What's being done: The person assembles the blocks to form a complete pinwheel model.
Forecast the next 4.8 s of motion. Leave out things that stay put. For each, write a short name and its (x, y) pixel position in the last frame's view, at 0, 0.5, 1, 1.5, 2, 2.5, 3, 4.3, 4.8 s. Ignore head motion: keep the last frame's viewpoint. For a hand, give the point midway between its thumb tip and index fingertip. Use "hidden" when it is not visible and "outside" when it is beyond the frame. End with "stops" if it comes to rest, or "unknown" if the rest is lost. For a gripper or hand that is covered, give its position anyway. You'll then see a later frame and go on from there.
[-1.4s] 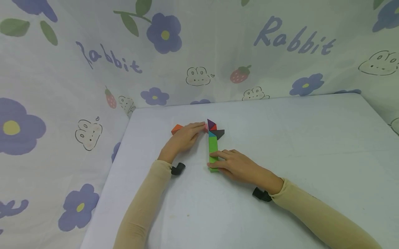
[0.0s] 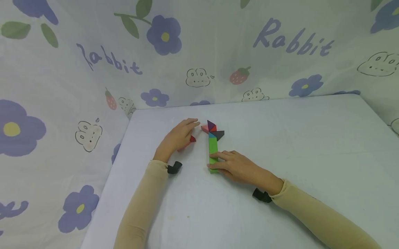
orange triangular block: (178, 129) (178, 129) (178, 129) (178, 129) (178, 129) (178, 129) (177, 131) (181, 131) (186, 132)
red triangular block: (193, 139) (193, 139) (190, 139) (188, 141) (187, 143) (188, 147) stops
left hand: (192, 127) (183, 133) (185, 140) (183, 143) (181, 146) (182, 149) (171, 133) (173, 134) (178, 134)

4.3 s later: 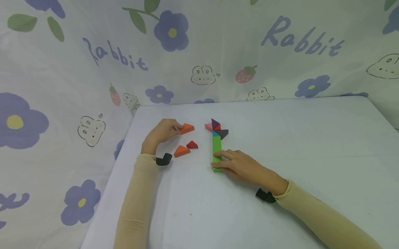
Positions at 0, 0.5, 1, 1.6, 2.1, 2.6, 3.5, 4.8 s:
orange triangular block: (186, 129) (191, 130) (197, 130) (202, 130) (205, 130) stops
left hand: (177, 132) (182, 132) (188, 132) (193, 133) (195, 132) (196, 132) (192, 129) (191, 140)

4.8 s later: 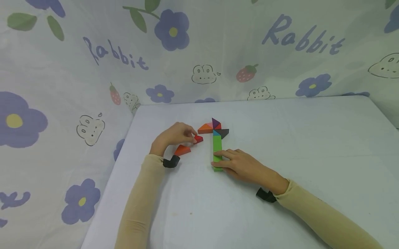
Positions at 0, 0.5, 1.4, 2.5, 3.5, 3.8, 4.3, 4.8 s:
red triangular block: (198, 139) (199, 139) (207, 134) stops
orange triangular block: (182, 150) (182, 150) (182, 150) (182, 150) (183, 150) (188, 146) (192, 141) (196, 142)
left hand: (191, 140) (193, 141) (202, 138) (201, 134) (178, 148) (183, 147) (185, 139) (188, 144)

